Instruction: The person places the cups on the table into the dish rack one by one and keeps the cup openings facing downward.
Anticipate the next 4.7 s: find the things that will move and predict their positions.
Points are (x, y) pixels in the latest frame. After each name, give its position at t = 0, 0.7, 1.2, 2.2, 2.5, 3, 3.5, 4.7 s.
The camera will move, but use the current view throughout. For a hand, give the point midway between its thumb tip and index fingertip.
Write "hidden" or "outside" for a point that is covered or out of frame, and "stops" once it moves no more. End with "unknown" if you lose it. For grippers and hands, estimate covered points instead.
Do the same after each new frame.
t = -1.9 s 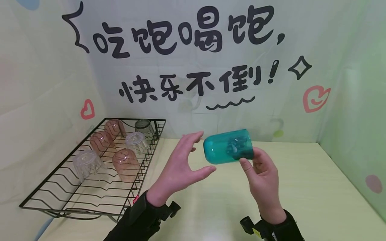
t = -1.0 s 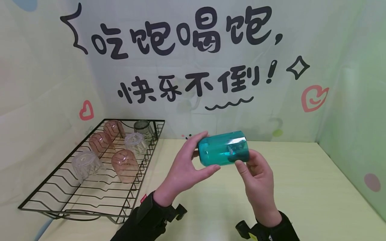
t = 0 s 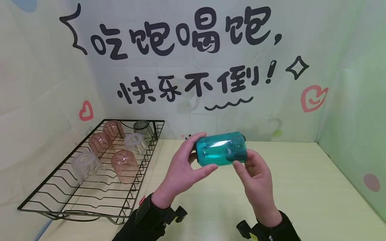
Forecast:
teal translucent cup: (221, 149) (215, 147) (206, 147) (185, 145) (178, 145) (165, 145) (151, 147) (120, 157)
left hand: (208, 148) (202, 146) (194, 146) (175, 144) (168, 144) (157, 142) (144, 143) (114, 151)
right hand: (232, 155) (233, 154) (235, 153) (239, 156) (239, 157) (241, 156) stops

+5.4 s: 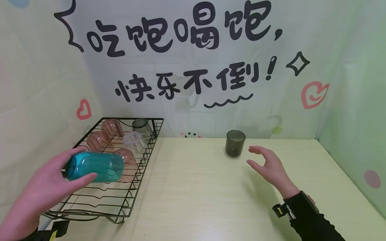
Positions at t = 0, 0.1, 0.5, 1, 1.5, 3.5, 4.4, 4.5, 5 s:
teal translucent cup: (95, 167) (94, 166) (85, 173) (78, 177) (76, 179) hidden (74, 186) (65, 189) (65, 189)
left hand: (92, 159) (91, 159) (82, 164) (72, 167) (69, 174) unknown
right hand: (244, 154) (244, 154) (244, 152) (245, 152) (245, 151) (237, 141) (235, 141) stops

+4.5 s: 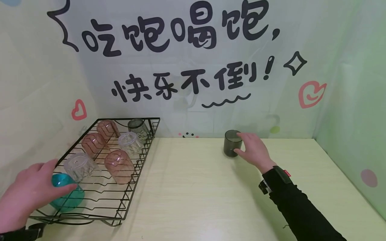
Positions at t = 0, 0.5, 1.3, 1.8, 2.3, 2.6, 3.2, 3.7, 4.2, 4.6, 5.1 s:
smooth dark gray translucent cup: (232, 143) (232, 143) (232, 143) (232, 143) (233, 144) (234, 144) (234, 145) (230, 150) (228, 150) (226, 147) (223, 144)
left hand: (68, 172) (79, 166) (102, 161) (118, 162) (131, 163) (140, 164) (163, 162) (169, 160) (174, 158) (180, 157) (185, 154)
right hand: (232, 141) (230, 142) (227, 143) (225, 145) (227, 143) (228, 144) (228, 146) (227, 153) (227, 154) (228, 152) (228, 151)

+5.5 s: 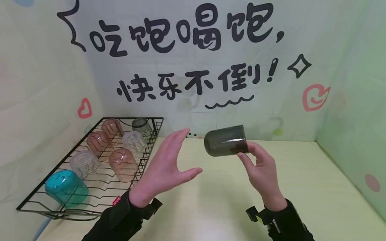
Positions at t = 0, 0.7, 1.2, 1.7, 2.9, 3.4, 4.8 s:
smooth dark gray translucent cup: (226, 141) (222, 144) (218, 147) (217, 148) (204, 142) (192, 142) (166, 149)
left hand: (192, 148) (200, 148) (204, 148) (203, 147) (191, 142) (181, 141) (158, 146)
right hand: (233, 150) (232, 152) (228, 156) (227, 156) (235, 150) (242, 150) (249, 157)

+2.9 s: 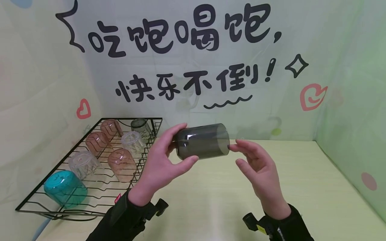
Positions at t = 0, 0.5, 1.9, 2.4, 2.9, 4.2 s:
smooth dark gray translucent cup: (202, 142) (191, 142) (165, 149) (158, 151) (149, 155) (123, 162)
left hand: (190, 142) (179, 140) (157, 146) (151, 147) (143, 150) (120, 157)
right hand: (233, 149) (240, 150) (247, 156) (247, 158) (245, 162) (251, 170)

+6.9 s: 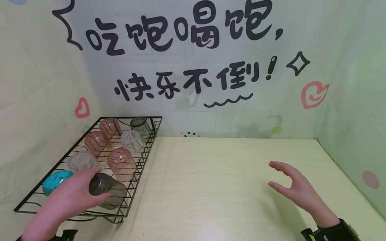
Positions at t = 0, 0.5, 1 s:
left hand: (107, 179) (112, 184) (114, 183)

